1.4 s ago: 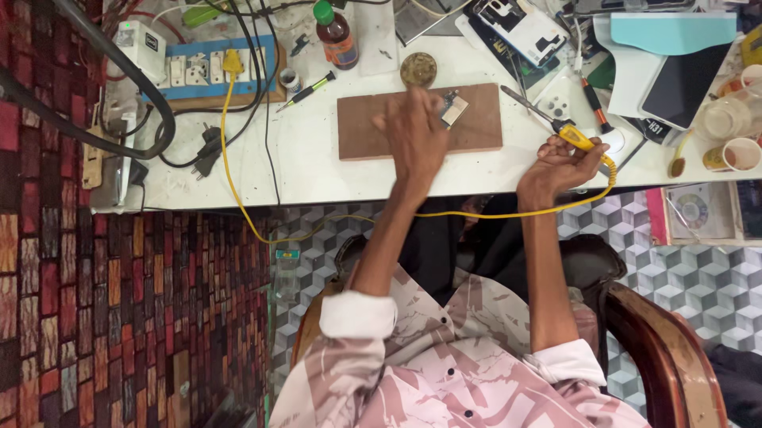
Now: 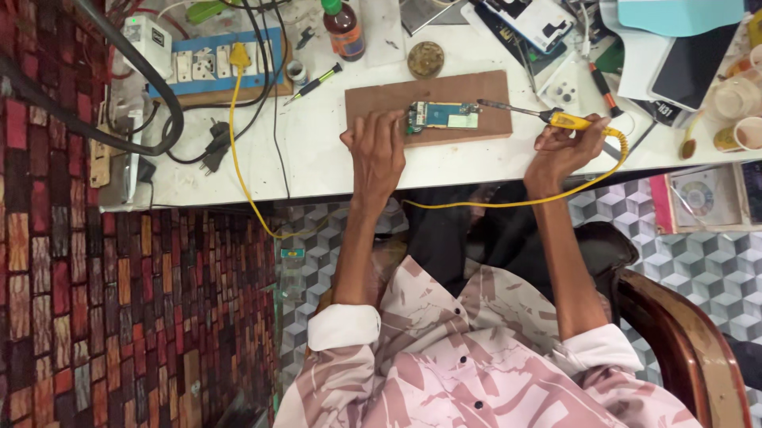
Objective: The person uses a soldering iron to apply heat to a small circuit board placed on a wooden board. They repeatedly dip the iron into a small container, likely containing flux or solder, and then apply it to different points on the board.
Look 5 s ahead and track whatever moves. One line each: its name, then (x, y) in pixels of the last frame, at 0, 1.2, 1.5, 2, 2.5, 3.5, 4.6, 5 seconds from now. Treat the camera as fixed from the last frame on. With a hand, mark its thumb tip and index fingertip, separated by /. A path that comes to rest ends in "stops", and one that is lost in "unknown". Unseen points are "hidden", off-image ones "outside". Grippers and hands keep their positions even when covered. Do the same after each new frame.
yellow soldering iron: (562, 120) (529, 127) (524, 130) (519, 130) stops
small blue circuit board: (443, 115) (466, 118) stops
left hand: (395, 126)/(397, 114) (409, 138)/(414, 110) (413, 133)/(416, 109) (409, 136)/(413, 125) (408, 142)/(409, 139) (408, 140)/(412, 134) stops
right hand: (612, 122)/(585, 116) (578, 134)/(560, 122) (574, 138)/(559, 125) (564, 136)/(555, 126) (561, 133)/(550, 124) (559, 129)/(551, 121) (555, 130)/(550, 126) (556, 131)/(550, 127)

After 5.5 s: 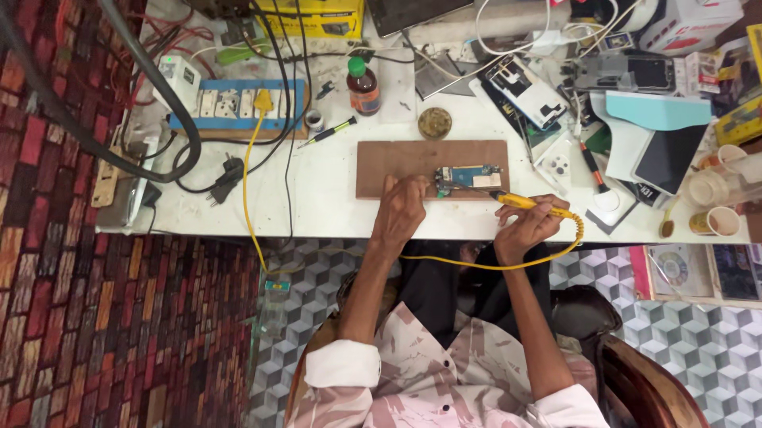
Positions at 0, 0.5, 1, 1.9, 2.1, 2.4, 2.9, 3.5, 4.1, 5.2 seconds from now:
yellow soldering iron: (512, 200) (512, 200) (512, 201) (546, 200) (542, 197) (533, 196) (533, 196) (529, 194) (519, 191) (521, 195)
right hand: (549, 207)/(540, 202) (549, 206)/(539, 202) (550, 207)/(537, 204) (597, 209)/(572, 201) (587, 204)/(565, 198) (579, 200)/(559, 196) (579, 199)/(559, 196) (573, 197)/(554, 194) (559, 195)/(543, 190) (558, 196)/(540, 195)

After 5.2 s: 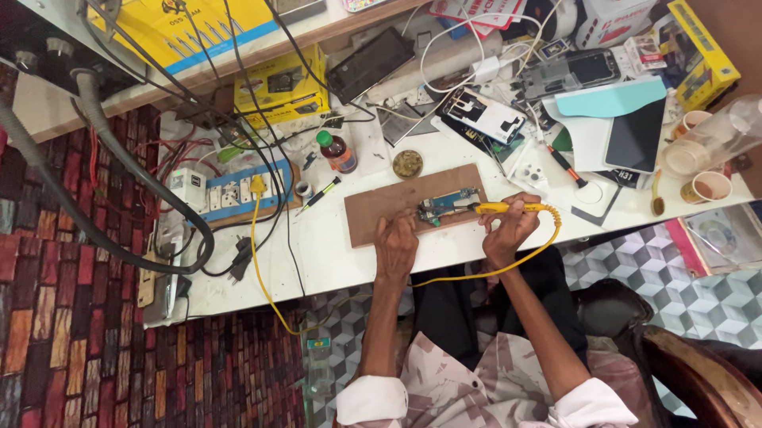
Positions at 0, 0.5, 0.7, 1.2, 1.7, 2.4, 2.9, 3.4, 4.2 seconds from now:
yellow soldering iron: (489, 208) (487, 207) (487, 209) (487, 208) (488, 209) (523, 203) (545, 199) stops
small blue circuit board: (449, 204) (449, 204) (449, 204) (449, 204) (449, 204) (449, 204) (446, 204) (439, 206) (431, 204)
left hand: (405, 221)/(408, 223) (404, 221)/(408, 224) (402, 224)/(407, 225) (403, 220)/(405, 224) (403, 223)/(406, 223) (402, 227)/(404, 233) (439, 215)/(441, 220) (443, 224)/(442, 217) (432, 210)/(440, 201)
right hand: (521, 201)/(508, 203) (518, 200)/(507, 204) (518, 201)/(508, 204) (520, 201)/(510, 202) (522, 203)/(514, 203) (567, 206)/(550, 201) (590, 205)/(570, 199) (590, 205)/(570, 198) (590, 196)/(569, 193)

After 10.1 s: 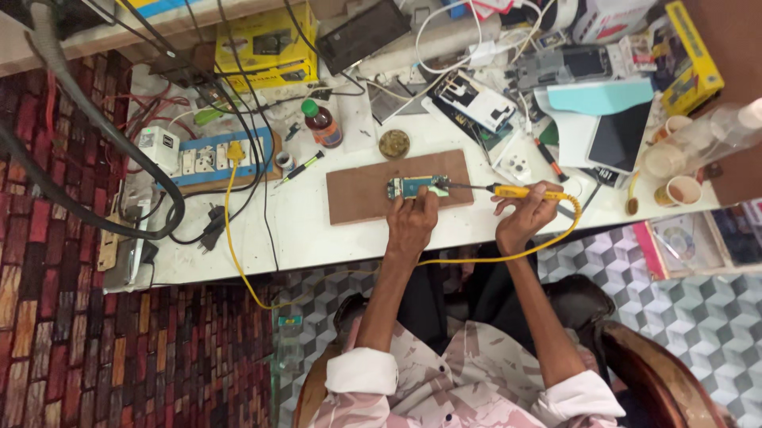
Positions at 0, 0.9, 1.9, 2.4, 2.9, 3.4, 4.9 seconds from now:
yellow soldering iron: (505, 190) (540, 171) (512, 152) (487, 123) (469, 121) (442, 132) (447, 128)
left hand: (425, 199)/(426, 201) (450, 207)/(452, 189) (428, 206)/(429, 202) (369, 183)/(356, 181) (353, 196)/(346, 202) (359, 197)/(350, 197) (298, 218)/(284, 194)
right hand: (543, 188)/(533, 187) (578, 178)/(559, 170) (550, 152)/(534, 147) (525, 114)/(511, 117) (504, 110)/(494, 115) (468, 122)/(463, 125) (475, 115)/(470, 120)

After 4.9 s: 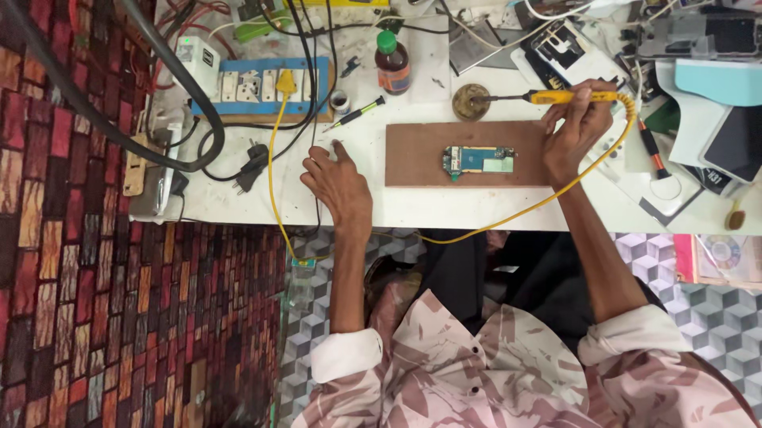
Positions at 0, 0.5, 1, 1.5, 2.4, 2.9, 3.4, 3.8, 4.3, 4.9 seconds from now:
yellow soldering iron: (543, 96) (537, 101) (534, 100) (534, 100) (582, 115) (587, 148) (583, 161) stops
left hand: (343, 170)/(332, 139) (352, 197)/(355, 186) (395, 230)/(363, 197) (374, 232)/(376, 235) (433, 186)/(430, 179) (464, 166)/(458, 157) (455, 162)/(453, 149) (467, 167)/(452, 140) (463, 168)/(462, 161) (424, 169)/(441, 153)
right hand: (587, 89)/(574, 92) (580, 92)/(568, 96) (577, 92)/(565, 98) (575, 90)/(564, 95) (637, 112)/(615, 115) (639, 153)/(612, 151) (635, 172)/(608, 165) (635, 178)/(608, 171) stops

